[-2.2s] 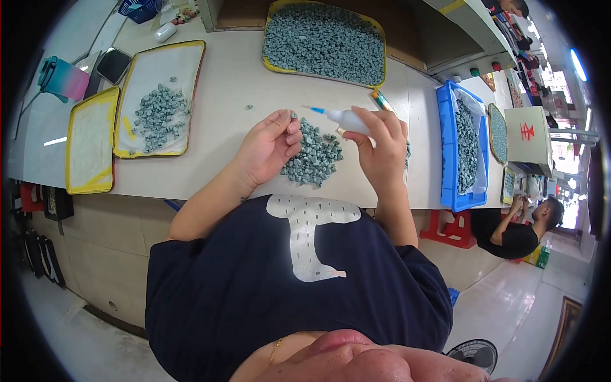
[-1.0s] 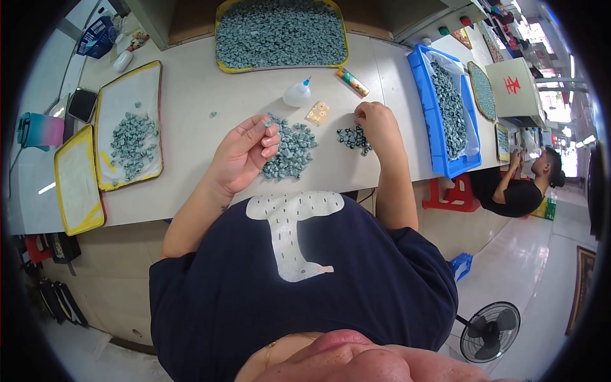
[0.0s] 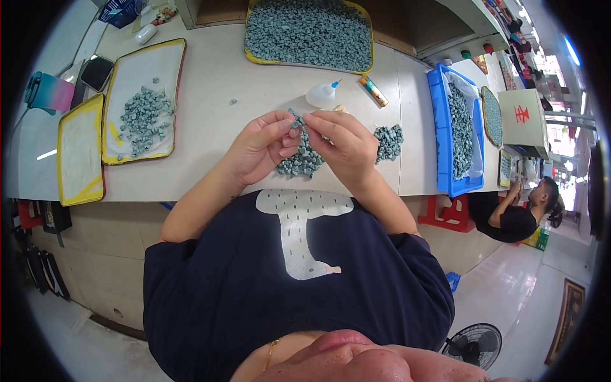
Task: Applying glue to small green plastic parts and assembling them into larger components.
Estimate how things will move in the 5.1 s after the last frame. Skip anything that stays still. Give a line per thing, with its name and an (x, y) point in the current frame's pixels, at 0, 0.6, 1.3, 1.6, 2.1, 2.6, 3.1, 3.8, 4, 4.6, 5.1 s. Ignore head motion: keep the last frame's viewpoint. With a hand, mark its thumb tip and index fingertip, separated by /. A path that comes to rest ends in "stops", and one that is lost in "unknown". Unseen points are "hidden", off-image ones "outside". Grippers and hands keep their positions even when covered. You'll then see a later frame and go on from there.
glue bottle with blue nozzle: (322, 95) (322, 95) (322, 95) (322, 95) (320, 96) (350, 107) (337, 116) (334, 117) (336, 115) (322, 95) (317, 94)
small green plastic part: hidden hidden hidden hidden hidden (297, 127) (279, 115) (273, 120) (271, 121) (303, 127) (302, 127)
left hand: (285, 120)/(291, 121) (278, 118)/(282, 117) (289, 130)/(288, 126) (285, 141)/(285, 133) (235, 109)/(237, 97) (291, 129)/(294, 125) (276, 115)/(277, 112) (271, 117)/(270, 116) (270, 120)/(268, 118) (303, 125)/(301, 126) (302, 125)/(300, 126)
right hand: (309, 129)/(309, 115) (298, 132)/(298, 123) (302, 132)/(301, 123) (314, 134)/(313, 128) (326, 107)/(335, 90) (342, 119)/(352, 99) (339, 122)/(336, 100) (338, 124)/(324, 104) (340, 123)/(329, 101) (324, 106)/(335, 85) (379, 137)/(377, 132)

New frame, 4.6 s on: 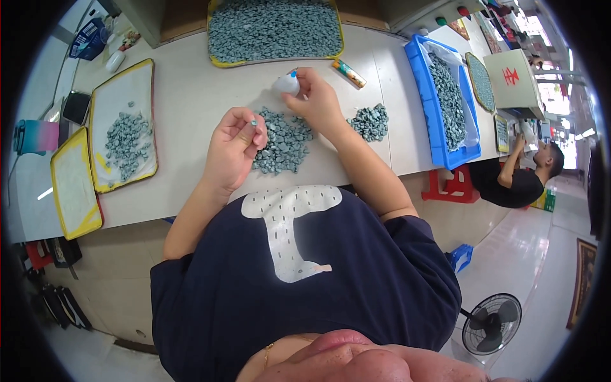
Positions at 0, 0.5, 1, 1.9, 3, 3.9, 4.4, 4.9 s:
small green plastic part: (254, 122) (253, 123) (243, 123) (242, 126) (242, 125) (248, 130) hidden hidden
small green plastic part: hidden hidden (312, 103) (250, 119) (246, 123) (250, 128) hidden hidden
left hand: (253, 121)/(251, 122) (252, 121)/(251, 122) (242, 123)/(240, 123) (237, 125)/(238, 123) (235, 132)/(238, 125) (242, 149)/(236, 140) (247, 144)/(245, 134) (270, 175)/(260, 122)
right hand: (282, 96)/(291, 72) (350, 117)/(347, 112) (317, 109)/(315, 103) (259, 123)/(251, 110) (251, 128)/(250, 122) (260, 135)/(253, 126) (275, 130)/(268, 120) (291, 176)/(298, 125)

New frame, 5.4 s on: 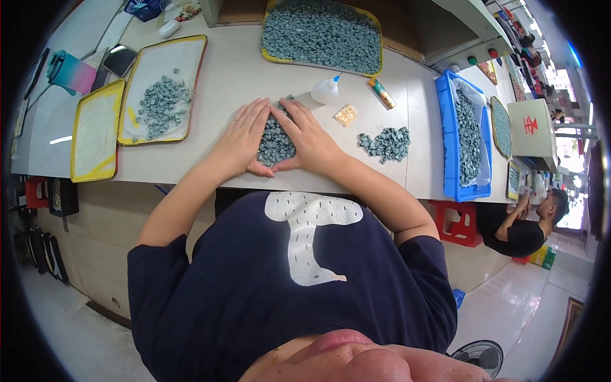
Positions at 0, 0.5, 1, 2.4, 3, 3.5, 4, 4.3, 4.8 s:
pile of assembled green parts: (276, 137) (231, 89) (228, 90) (161, 85) stops
small bunch of green parts: hidden hidden hidden (210, 122) (195, 150) (189, 147) (171, 92) (110, 92) hidden
left hand: (269, 175)/(270, 107) (210, 108)/(191, 91) (162, 86)/(170, 83) (216, 95)/(221, 82) (192, 175)/(159, 126) (159, 153)/(148, 139) (170, 151)/(160, 138) (169, 165)/(168, 149) (118, 144)/(114, 133)
right hand: (277, 164)/(277, 106) (207, 102)/(204, 88) (175, 80)/(176, 77) (242, 114)/(237, 92) (200, 172)/(181, 144) (190, 151)/(188, 141) (153, 96)/(167, 97) (99, 97)/(113, 93) (177, 72)/(170, 67)

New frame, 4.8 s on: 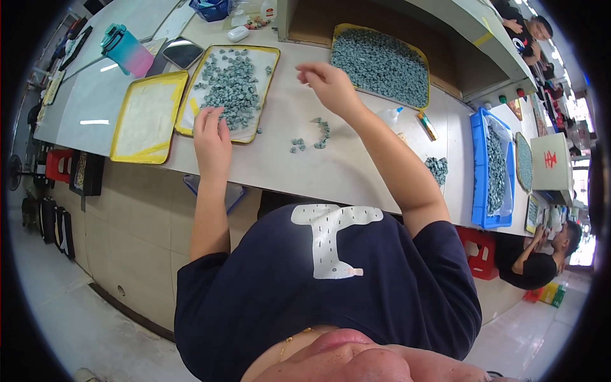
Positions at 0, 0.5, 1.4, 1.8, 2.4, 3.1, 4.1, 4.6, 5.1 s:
small bunch of green parts: (313, 137) (313, 137) (360, 143) (361, 119) (341, 104) hidden hidden hidden hidden
left hand: (227, 122)/(225, 110) (276, 142)/(278, 127) (381, 147)/(384, 121) (371, 129)/(372, 119) (351, 104)/(350, 102) (300, 127)/(289, 127) (344, 257)/(338, 253) (285, 244)/(281, 239) (428, 84)/(432, 64)
right hand: (305, 76)/(295, 70) (376, 137)/(366, 129) (410, 151)/(405, 148) (438, 154)/(435, 151) unknown

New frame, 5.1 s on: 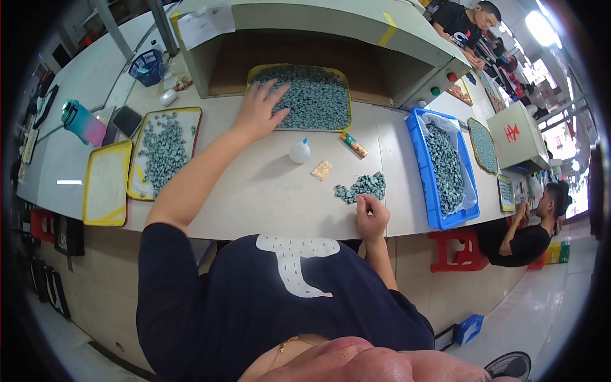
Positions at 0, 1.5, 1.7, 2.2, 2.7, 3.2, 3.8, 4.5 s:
glue bottle with blue nozzle: (300, 152) (300, 152) (300, 152) (300, 152) (308, 148) (325, 167) stops
handful of loose green parts: hidden (299, 78) (264, 124) (262, 164) (251, 160) stops
small green plastic part: hidden hidden hidden hidden hidden hidden (295, 164) (278, 159)
left hand: (286, 114)/(288, 92) (313, 78)/(305, 80) (277, 119)/(273, 123) (266, 169)/(262, 161) (251, 155)/(251, 150) (267, 171)/(267, 169) (291, 159)/(293, 166) (276, 156)/(278, 158)
right hand: (358, 198)/(359, 197) (374, 189)/(373, 189) (366, 187)/(366, 187) (307, 157)/(311, 142) (288, 150)/(292, 134) (304, 166)/(311, 147) (309, 170)/(318, 150) (310, 165)/(311, 151)

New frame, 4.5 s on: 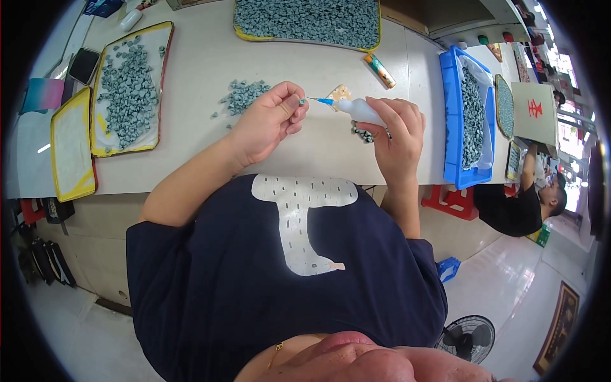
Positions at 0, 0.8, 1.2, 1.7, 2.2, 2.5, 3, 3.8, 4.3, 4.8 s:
glue bottle with blue nozzle: (364, 111) (355, 113) (377, 90) (328, 76) stops
small green plastic part: (302, 101) (298, 103) (302, 104) (311, 113) (314, 115) (313, 114) (304, 107) (308, 108) (308, 111) (307, 151)
small green plastic part: hidden hidden hidden hidden hidden (350, 113) (309, 108) (311, 108) (311, 111) (308, 151)
left hand: (298, 95)/(302, 100) (295, 96)/(299, 100) (298, 97)/(302, 102) (306, 106)/(310, 114) (311, 109)/(315, 115) (309, 107)/(315, 114) (300, 101)/(313, 108) (298, 104)/(304, 110) (299, 107)/(299, 109) (276, 102)/(274, 100)
right hand: (361, 121)/(370, 100) (361, 119)/(359, 101) (364, 99)/(378, 78) (336, 88)/(341, 69) (362, 120)/(364, 112) (349, 117)/(353, 107) (314, 118)/(314, 104) (316, 114)/(318, 113) (314, 117)/(317, 116) (341, 93)/(352, 80)

